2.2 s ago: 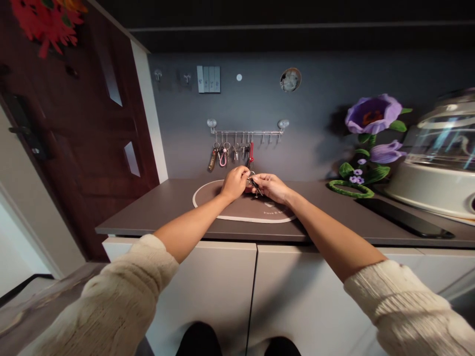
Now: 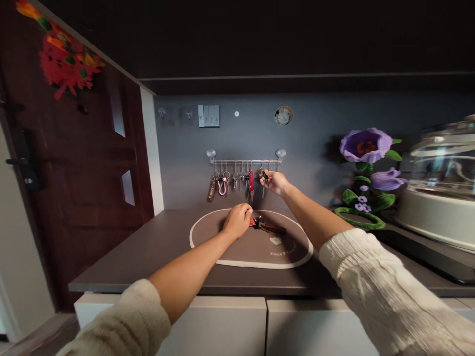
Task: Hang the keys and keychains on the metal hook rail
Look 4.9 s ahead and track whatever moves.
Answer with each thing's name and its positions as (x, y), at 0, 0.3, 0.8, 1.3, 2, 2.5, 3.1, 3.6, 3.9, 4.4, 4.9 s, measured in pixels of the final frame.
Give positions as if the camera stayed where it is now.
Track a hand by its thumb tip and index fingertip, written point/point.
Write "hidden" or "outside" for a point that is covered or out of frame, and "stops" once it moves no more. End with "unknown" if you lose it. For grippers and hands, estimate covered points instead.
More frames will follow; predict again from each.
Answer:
left hand: (250, 210)/(252, 212) (249, 209)/(252, 213) (249, 210)/(251, 213) (249, 209)/(251, 213) (250, 213)/(251, 217) (252, 218)/(253, 221) (259, 225)/(258, 222) (262, 229)/(263, 227) (261, 227)/(261, 228) (259, 215)/(259, 220) (252, 205)/(253, 207)
right hand: (264, 172)/(262, 171) (265, 173)/(263, 173) (263, 177)/(261, 179) (264, 178)/(264, 179) (266, 199)/(266, 198) (267, 221)/(264, 221) stops

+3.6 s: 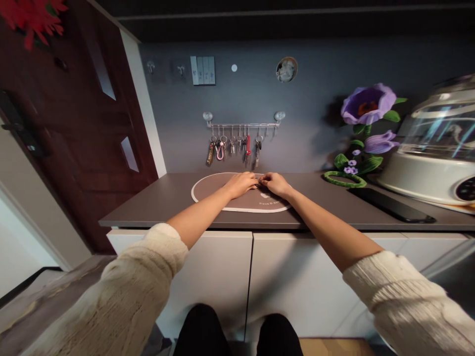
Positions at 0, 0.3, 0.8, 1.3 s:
left hand: (256, 187)/(258, 186) (256, 186)/(256, 187) (254, 175)/(254, 179) (248, 166)/(250, 169)

